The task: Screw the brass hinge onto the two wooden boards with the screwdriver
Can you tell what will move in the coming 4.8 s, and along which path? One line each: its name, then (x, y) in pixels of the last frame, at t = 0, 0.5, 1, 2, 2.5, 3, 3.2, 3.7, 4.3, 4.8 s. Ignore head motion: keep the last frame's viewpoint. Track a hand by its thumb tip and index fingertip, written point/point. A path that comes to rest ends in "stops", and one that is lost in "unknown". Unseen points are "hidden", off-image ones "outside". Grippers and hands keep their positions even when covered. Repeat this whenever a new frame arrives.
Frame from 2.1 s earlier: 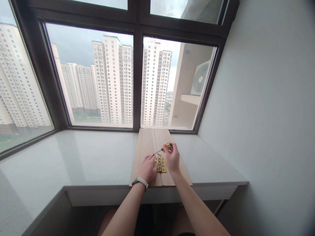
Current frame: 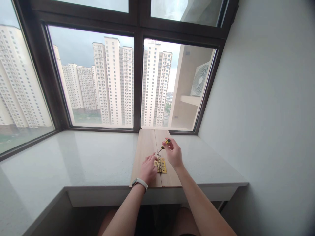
yellow and black screwdriver: (163, 147) (169, 151) stops
right hand: (164, 143)/(165, 140) (170, 143)/(169, 141) (169, 144)/(169, 143) (167, 145)/(167, 144) (166, 146)/(167, 143) (166, 145)/(167, 145) (167, 144)/(166, 142) (167, 145)/(168, 145) stops

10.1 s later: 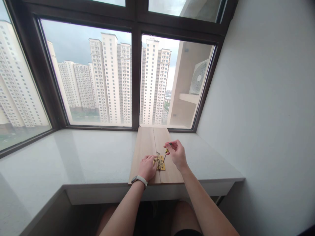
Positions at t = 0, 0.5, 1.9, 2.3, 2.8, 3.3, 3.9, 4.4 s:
right hand: (167, 144)/(170, 145) (167, 143)/(167, 144) (163, 144)/(165, 145) (166, 142)/(163, 143) (164, 143)/(164, 143) (164, 143)/(168, 145) (165, 143)/(167, 145) (167, 142)/(165, 143)

